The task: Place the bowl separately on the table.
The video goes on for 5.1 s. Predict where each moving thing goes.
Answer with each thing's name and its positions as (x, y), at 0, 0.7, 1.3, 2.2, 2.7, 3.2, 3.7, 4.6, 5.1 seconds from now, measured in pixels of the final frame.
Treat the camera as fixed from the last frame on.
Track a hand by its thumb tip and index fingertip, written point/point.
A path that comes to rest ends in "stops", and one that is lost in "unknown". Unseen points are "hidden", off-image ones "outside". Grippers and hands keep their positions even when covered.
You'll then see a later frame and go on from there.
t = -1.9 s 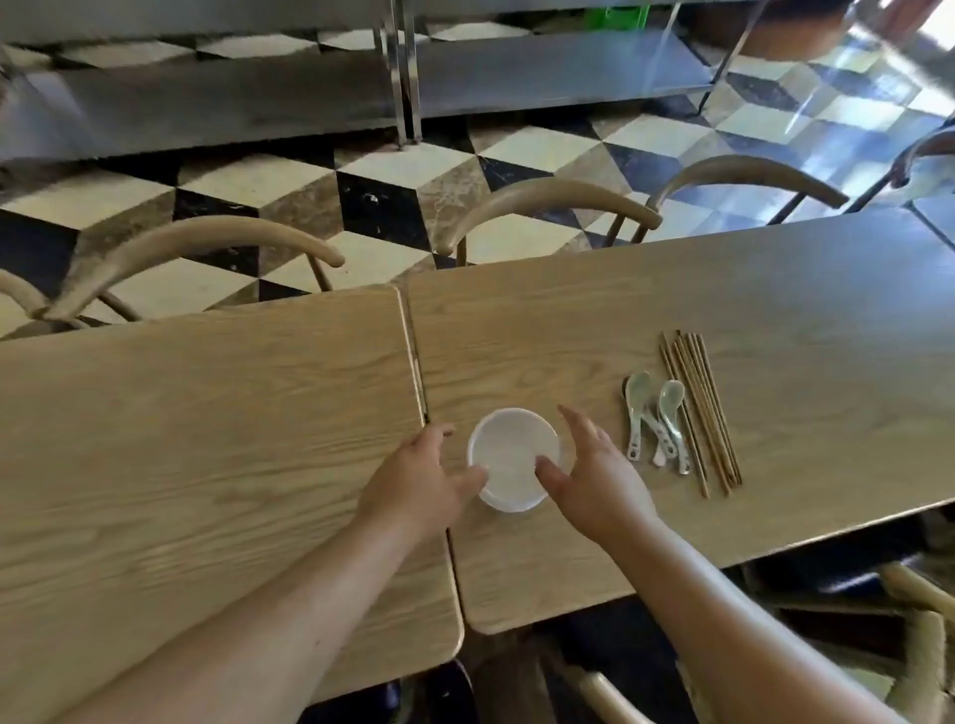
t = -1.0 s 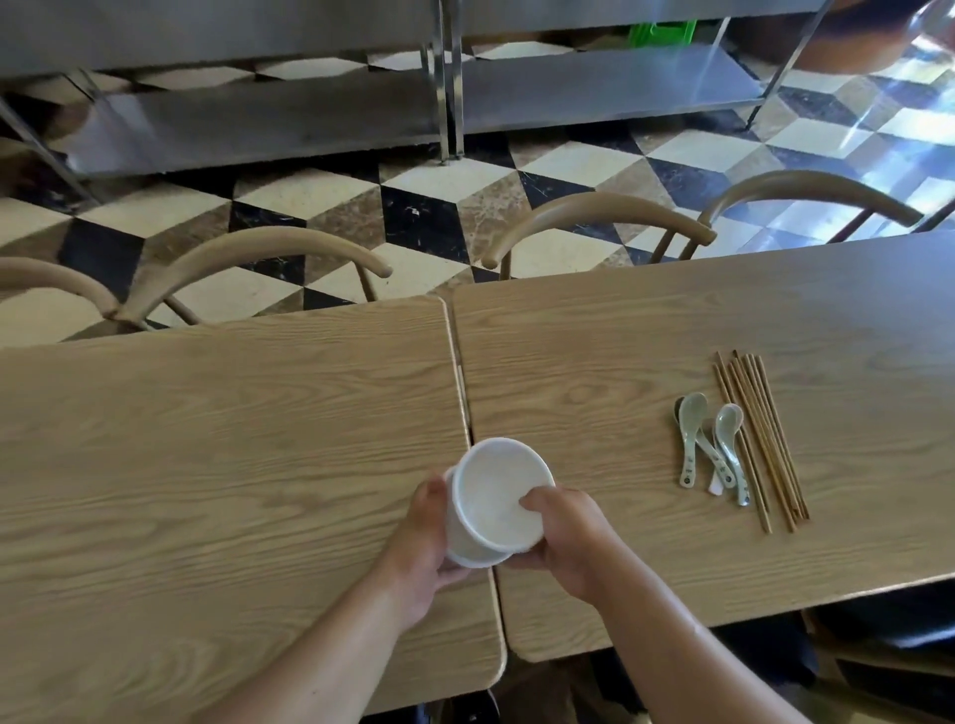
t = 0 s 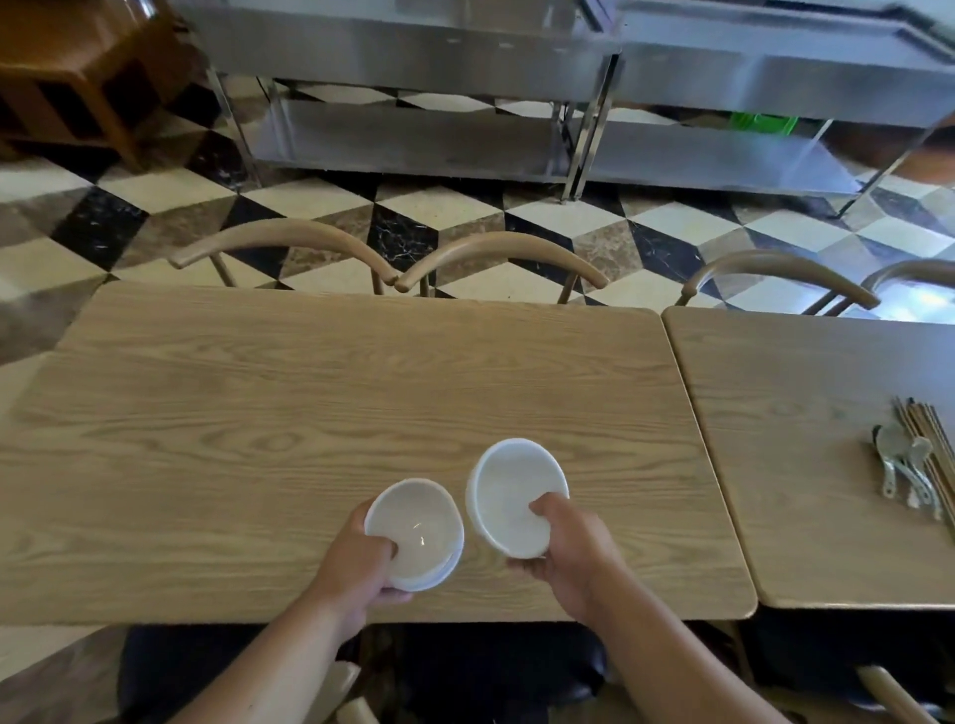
small white bowl: (518, 499) (539, 491) stops
small white bowl: (413, 533) (420, 502) (338, 491) (24, 473) (155, 490) (168, 491) stops
left hand: (387, 553)/(393, 503) (405, 515)/(399, 472) (306, 504)/(311, 457) outside outside outside outside outside outside
right hand: (532, 511)/(527, 511) (566, 522)/(563, 494) (364, 466)/(370, 453) (54, 452)/(58, 465) (166, 520)/(195, 488) (134, 460)/(177, 452) outside outside outside

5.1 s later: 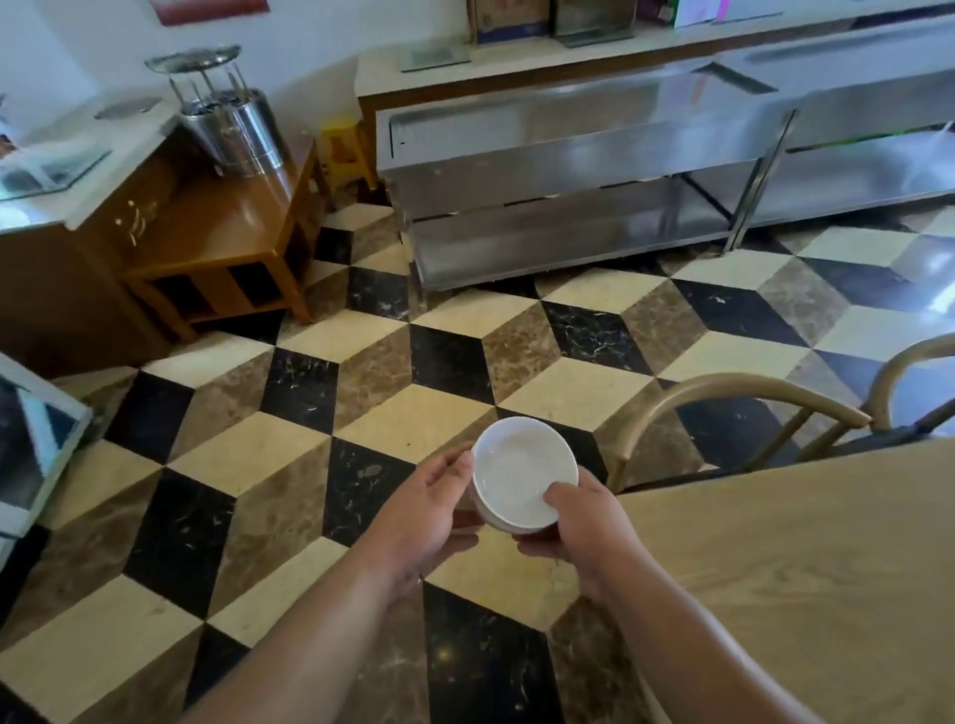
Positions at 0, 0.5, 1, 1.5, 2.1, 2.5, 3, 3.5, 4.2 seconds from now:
small white bowl: (524, 473) (542, 314) (693, 269) (870, 265) (902, 276) (886, 337) (864, 515) (875, 511) outside
small white bowl: hidden hidden hidden hidden (852, 290) (885, 358) (950, 466) outside outside
left hand: (465, 452)/(474, 444) (508, 285)/(518, 286) (666, 248)/(672, 258) (849, 244)/(847, 254) (881, 284)/(902, 300) (879, 343)/(905, 370) (952, 433)/outside outside outside
right hand: (550, 492)/(546, 465) (561, 340)/(569, 332) (703, 296)/(705, 298) (864, 306)/(866, 303) (893, 322)/(906, 324) (855, 380)/(860, 388) (808, 519)/(823, 544) (850, 535)/(840, 563) outside

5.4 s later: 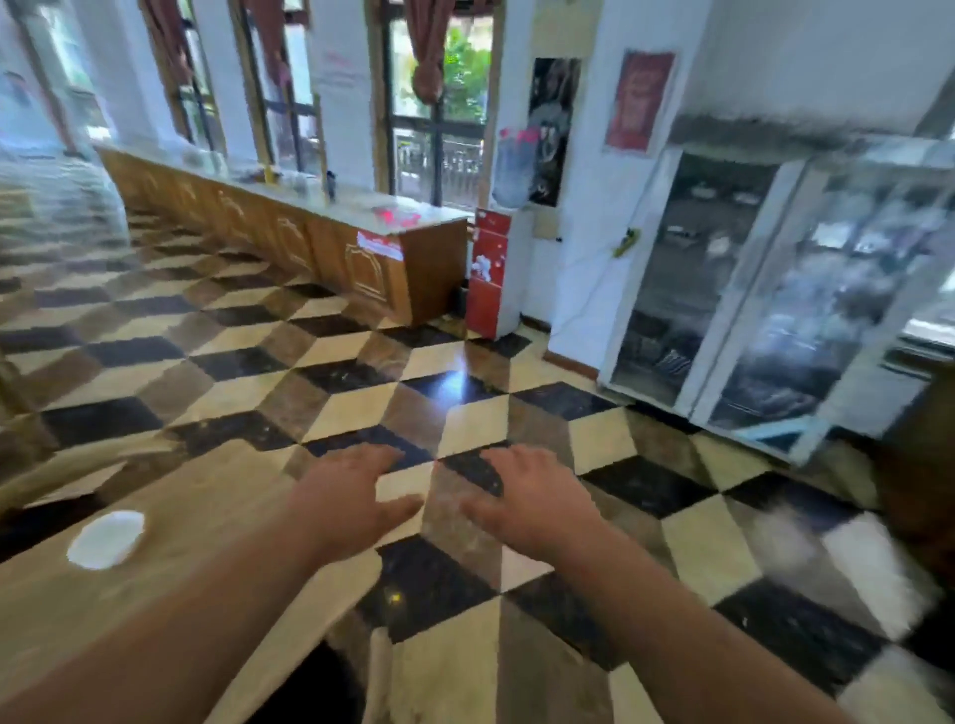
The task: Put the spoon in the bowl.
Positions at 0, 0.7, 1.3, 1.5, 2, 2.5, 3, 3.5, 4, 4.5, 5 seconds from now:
left hand: (428, 491)/(404, 449) (709, 450)/(687, 424) (549, 336)/(537, 327) (507, 314)/(493, 312) (411, 304)/(394, 309) (303, 296)/(282, 296) (192, 279)/(163, 282) (80, 308)/(43, 324) outside outside outside
right hand: (458, 489)/(484, 456) (749, 449)/(768, 440) (583, 334)/(599, 336) (535, 311)/(545, 311) (434, 290)/(434, 292) (314, 285)/(308, 281) (212, 266)/(204, 267) (81, 287)/(60, 293) outside outside outside

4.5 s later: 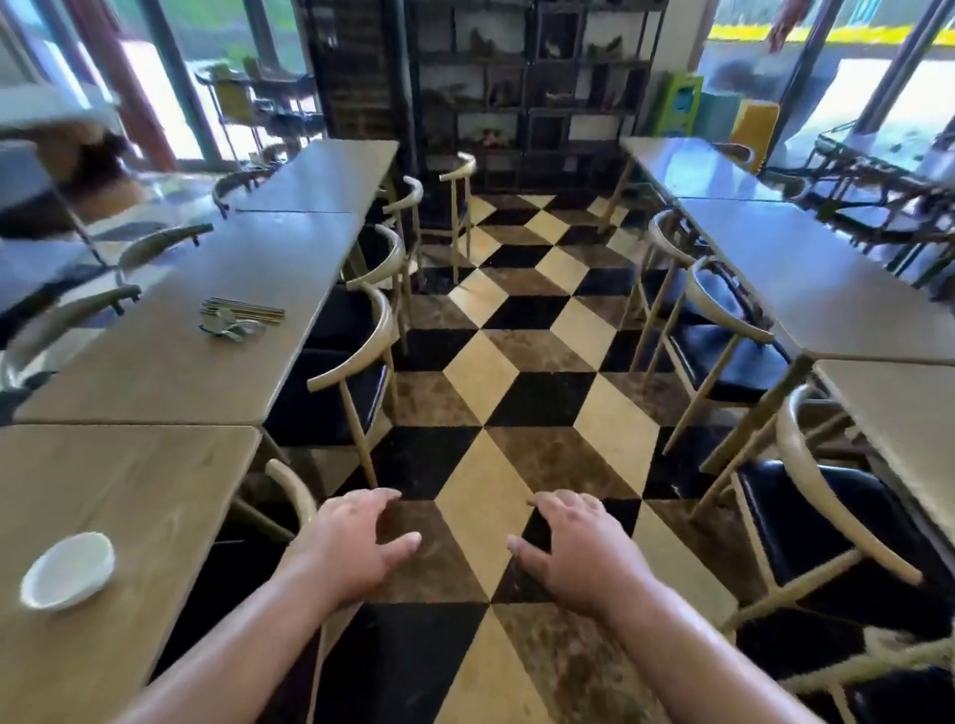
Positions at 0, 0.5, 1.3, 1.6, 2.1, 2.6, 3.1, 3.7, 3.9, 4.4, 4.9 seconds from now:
green ceramic spoon: hidden hidden (232, 314) (232, 314) (225, 312) (219, 322) (102, 379) outside (26, 528) (62, 556) (62, 569)
pale green ceramic spoon: hidden hidden (215, 323) (215, 323) (213, 322) (206, 331) (76, 392) outside outside outside outside
green ceramic spoon: hidden hidden hidden (219, 282) hidden hidden hidden outside outside outside outside
left hand: (420, 526)/(397, 479) (329, 397)/(304, 388) (226, 288)/(207, 295) (231, 293)/(213, 306) (228, 319)/(222, 339) (222, 339)/(230, 335) (100, 388)/(129, 393) (11, 549)/(38, 535) (12, 561)/(35, 553) (7, 585)/(35, 574) (10, 582)/(39, 572)
right hand: (507, 531)/(529, 488) (378, 366)/(387, 347) (245, 273)/(253, 270) (236, 282)/(241, 285) (238, 314)/(245, 317) (224, 327)/(230, 335) (127, 389)/(137, 391) (31, 503)/(37, 517) (45, 504)/(66, 515) (75, 527)/(64, 533) (51, 530)/(39, 539)

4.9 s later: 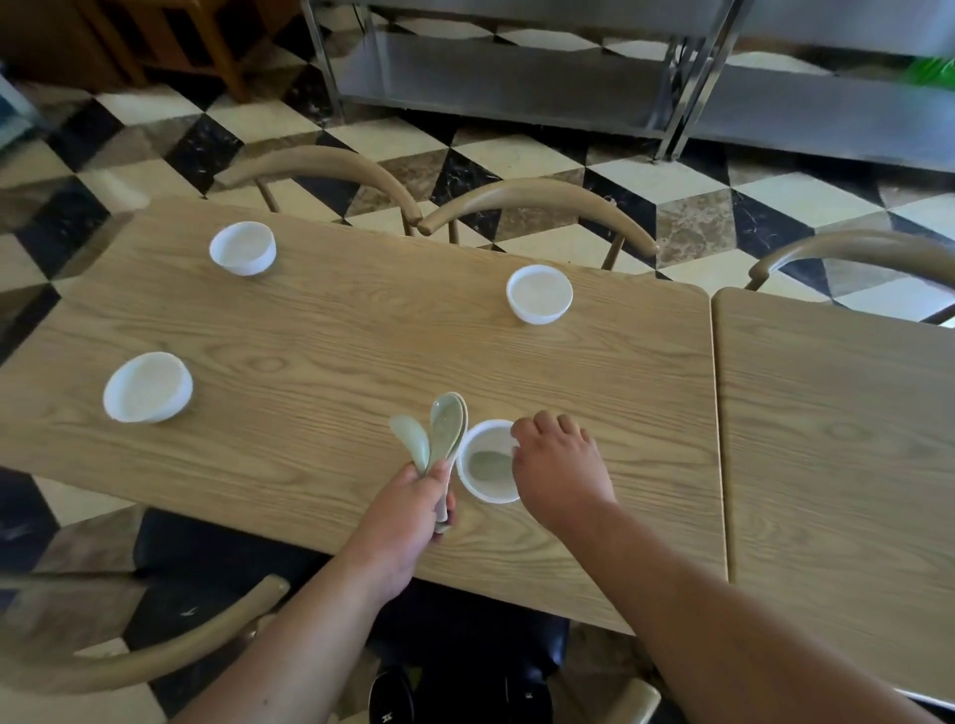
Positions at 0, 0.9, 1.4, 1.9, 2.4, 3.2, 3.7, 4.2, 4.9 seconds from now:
white ceramic spoon: hidden (100, 375) (135, 399) (168, 398) stops
pale green ceramic spoon: (413, 443) outside outside outside outside outside outside outside outside
green ceramic spoon: (445, 431) (57, 382) (43, 378) (23, 365) outside outside outside outside (263, 23)
left hand: (446, 463)/(451, 489) (33, 417)/(30, 435) (22, 405)/(14, 424) outside outside outside outside outside outside
right hand: (527, 451)/(523, 435) (110, 408)/(89, 425) (147, 390)/(176, 404) (47, 373)/(68, 395) outside outside outside outside outside

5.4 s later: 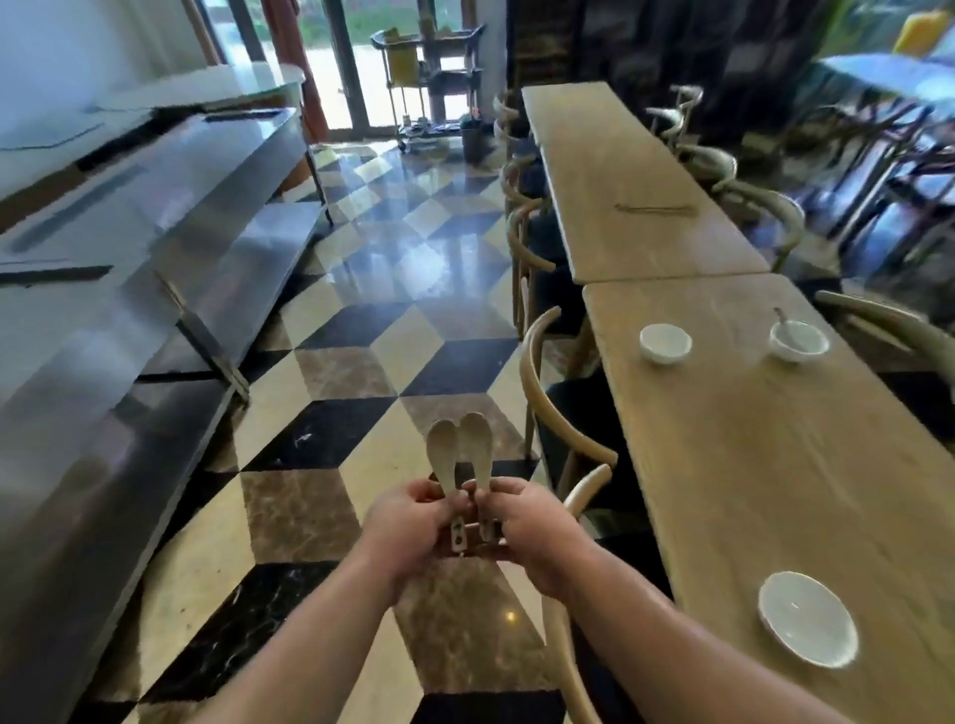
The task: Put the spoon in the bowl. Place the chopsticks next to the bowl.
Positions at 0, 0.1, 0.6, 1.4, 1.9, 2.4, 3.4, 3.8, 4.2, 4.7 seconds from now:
pale green ceramic spoon: (445, 466) (433, 435) (576, 441) (847, 520) (815, 428) (664, 275) (674, 304) hidden hidden hidden
green ceramic spoon: (477, 458) (478, 440) (619, 481) (815, 628) (814, 629) (812, 631) (812, 631) (812, 631) hidden hidden
left hand: (466, 490)/(462, 495) (466, 465)/(458, 469) (599, 506)/(599, 516) (792, 573)/(783, 578) (788, 497)/(789, 505) (669, 336)/(675, 339) (754, 443)/(739, 460) outside unknown
right hand: (474, 493)/(460, 500) (471, 475)/(463, 480) (600, 517)/(579, 514) (854, 675)/(859, 691) (801, 513)/(784, 520) (672, 332)/(663, 343) (770, 448)/(745, 466) unknown

